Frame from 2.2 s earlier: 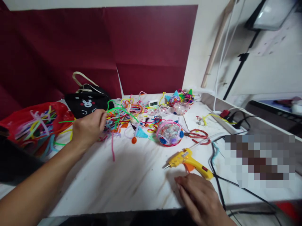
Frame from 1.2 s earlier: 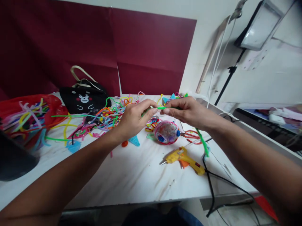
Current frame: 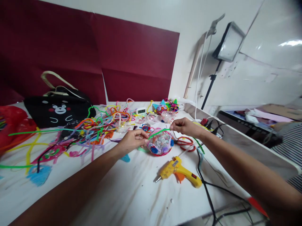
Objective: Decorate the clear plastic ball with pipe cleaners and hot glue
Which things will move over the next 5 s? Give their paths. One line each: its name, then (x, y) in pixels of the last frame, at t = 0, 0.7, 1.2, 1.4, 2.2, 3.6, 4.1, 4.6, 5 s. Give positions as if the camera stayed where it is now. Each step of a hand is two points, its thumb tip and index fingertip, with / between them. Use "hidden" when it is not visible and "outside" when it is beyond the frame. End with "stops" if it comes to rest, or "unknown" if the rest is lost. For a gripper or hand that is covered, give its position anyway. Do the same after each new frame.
green pipe cleaner: (168, 129) (168, 130) (167, 131) (168, 131) (169, 131) (223, 147) (202, 178) (150, 156) (148, 159)
clear plastic ball decorated with pink pipe cleaners: (160, 143) (160, 143) (160, 143) (160, 143) (161, 142) (165, 142) (163, 140) (127, 121) (121, 132)
left hand: (151, 142)/(148, 139) (153, 139)/(149, 138) (153, 141)/(151, 139) (153, 142)/(151, 139) (163, 155)/(153, 130) (168, 157)/(159, 130) (166, 153)/(156, 129) (133, 133)/(117, 113) (128, 144)/(112, 122)
right hand: (168, 130)/(175, 131) (168, 130)/(173, 134) (168, 131)/(173, 136) (169, 132)/(174, 135) (168, 131)/(174, 135) (230, 151)/(230, 155) (206, 177)/(209, 187) (151, 153)/(153, 157) (185, 164)/(181, 161)

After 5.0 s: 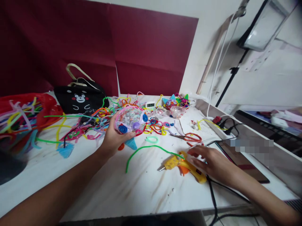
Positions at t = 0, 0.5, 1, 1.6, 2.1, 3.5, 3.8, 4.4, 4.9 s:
clear plastic ball decorated with pink pipe cleaners: (130, 121) (136, 130) (136, 134) (136, 133) (136, 133) (136, 135) (136, 135) (136, 136) (139, 140)
yellow hot glue gun: (181, 161) (179, 162) (180, 161) (186, 146) (203, 134) (172, 148) (168, 149) (176, 140) (176, 140)
left hand: (135, 132)/(122, 112) (140, 144)/(126, 117) (140, 148)/(128, 119) (139, 148)/(127, 120) (140, 148)/(127, 120) (140, 148)/(132, 123) (140, 148)/(133, 123) (140, 149)/(134, 124) (141, 153)/(137, 127)
right hand: (190, 158)/(186, 155) (190, 174)/(189, 170) (191, 169)/(188, 166) (197, 156)/(191, 147) (207, 147)/(205, 135) (166, 156)/(169, 145) (164, 155)/(162, 147) (169, 154)/(172, 144) (170, 153)/(174, 142)

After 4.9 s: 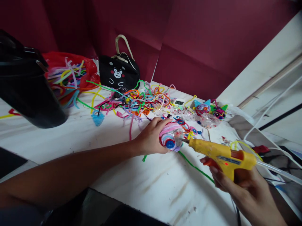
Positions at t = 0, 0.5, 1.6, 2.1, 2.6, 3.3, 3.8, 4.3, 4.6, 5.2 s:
yellow hot glue gun: (223, 156) (222, 156) (221, 155) (223, 159) (218, 171) (208, 173) (202, 171) (202, 172) (205, 172) (199, 172)
left hand: (168, 150)/(173, 121) (172, 154)/(175, 121) (169, 133)/(177, 124) (175, 157)/(179, 125) (176, 154)/(181, 127) stops
right hand: (214, 169)/(217, 157) (212, 166)/(215, 157) (211, 170)/(215, 158) (212, 173)/(218, 159) (213, 179)/(217, 167) (208, 179)/(207, 165) (204, 178)/(202, 165) (203, 179)/(201, 168) (207, 180)/(206, 168) (204, 181)/(200, 169)

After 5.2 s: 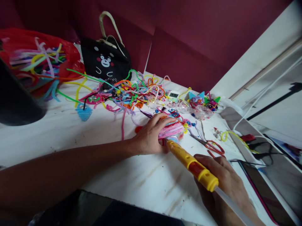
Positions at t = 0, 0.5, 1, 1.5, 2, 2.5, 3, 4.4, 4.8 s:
yellow hot glue gun: (193, 164) (201, 164) (193, 165) (191, 167) (194, 167) (194, 167) (197, 167) (189, 168) (197, 168)

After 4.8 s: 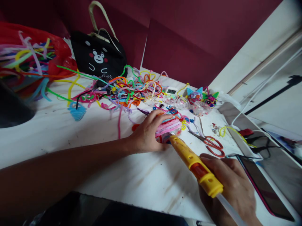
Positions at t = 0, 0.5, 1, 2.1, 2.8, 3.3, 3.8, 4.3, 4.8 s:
clear plastic ball decorated with pink pipe cleaners: (168, 130) (168, 129) (169, 129) (168, 129) (168, 129) (168, 130) (167, 127) (161, 113) (158, 112)
yellow hot glue gun: (195, 165) (192, 166) (190, 166) (194, 165) (192, 165) (202, 163) (227, 149) (211, 155) (201, 142)
left hand: (170, 146)/(174, 118) (169, 144)/(174, 118) (169, 144)/(175, 117) (169, 144)/(173, 117) (169, 144)/(173, 118) (170, 146)/(173, 117) (168, 140)/(170, 114) (166, 125)/(156, 98) (164, 121)/(153, 97)
right hand: (200, 169)/(196, 161) (198, 170)/(194, 162) (198, 173)/(192, 164) (199, 169)/(194, 161) (200, 170)/(196, 161) (202, 165)/(201, 160) (217, 163)/(219, 164) (208, 169)/(208, 168) (200, 147)/(200, 148)

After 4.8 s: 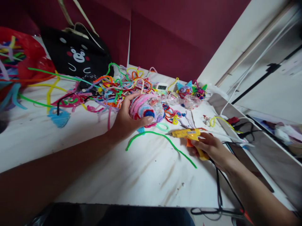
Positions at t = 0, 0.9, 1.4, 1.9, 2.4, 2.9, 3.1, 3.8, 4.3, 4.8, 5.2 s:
green pipe cleaner: (163, 136) (137, 150) (167, 121) (159, 125) (158, 126) (157, 127) (157, 126) (176, 122) stops
clear plastic ball decorated with pink pipe cleaners: (147, 110) (143, 110) (152, 121) (153, 124) stops
yellow hot glue gun: (191, 136) (199, 154) stops
left hand: (153, 119)/(141, 95) (149, 120)/(139, 95) (156, 135)/(154, 107) (157, 138)/(156, 111) (156, 137)/(156, 111) (154, 131)/(158, 112) (150, 126)/(158, 112) (151, 126)/(158, 111) (152, 125)/(158, 111) (150, 128)/(158, 110) (149, 128)/(158, 111)
right hand: (191, 140)/(192, 141) (142, 147)/(140, 150) (172, 126)/(170, 125) (166, 128)/(163, 127) (165, 130)/(161, 128) (165, 130)/(161, 128) (165, 129)/(161, 129) (165, 123)/(165, 123) (166, 120)/(168, 123) stops

